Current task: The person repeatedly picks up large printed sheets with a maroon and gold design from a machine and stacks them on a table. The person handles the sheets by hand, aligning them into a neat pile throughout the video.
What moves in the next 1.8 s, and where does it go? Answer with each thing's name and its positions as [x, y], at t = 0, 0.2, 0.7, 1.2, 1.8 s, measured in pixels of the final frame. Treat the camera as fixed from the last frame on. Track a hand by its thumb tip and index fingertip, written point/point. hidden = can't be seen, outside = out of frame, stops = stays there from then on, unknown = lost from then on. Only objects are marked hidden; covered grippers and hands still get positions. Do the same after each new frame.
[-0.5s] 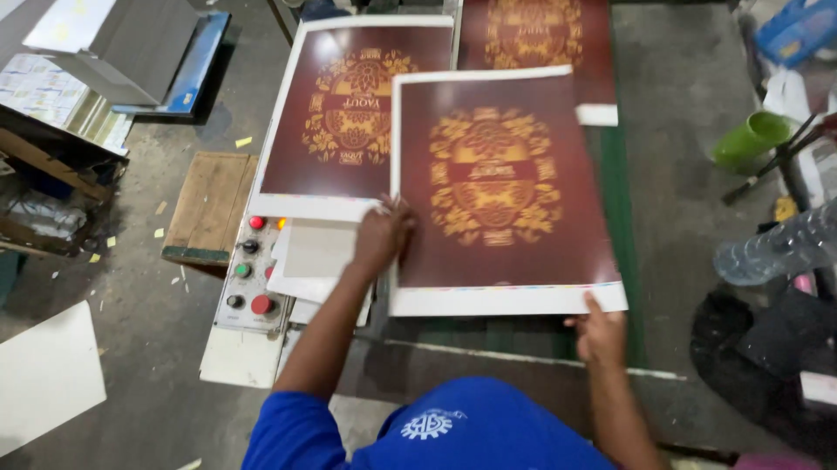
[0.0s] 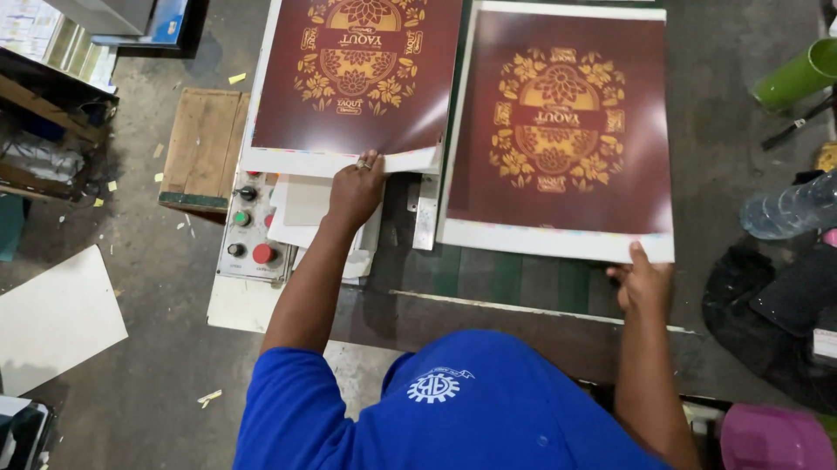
maroon and gold printed sheet: [558, 128] [553, 96] [529, 42] stops
maroon and gold printed sheet: [358, 68] [354, 62] [331, 56] [453, 143] [577, 175]
maroon and gold printed sheet: hidden hidden [406, 144] [406, 144] [365, 92]
left hand: [377, 172]/[378, 154] [379, 166]/[374, 166] [352, 154]/[351, 140] [490, 253]/[475, 227] [380, 182]/[375, 160]
right hand: [634, 243]/[639, 237] [631, 199]/[628, 197] [574, 228]/[576, 214] [542, 247]/[537, 239] [648, 293]/[653, 282]

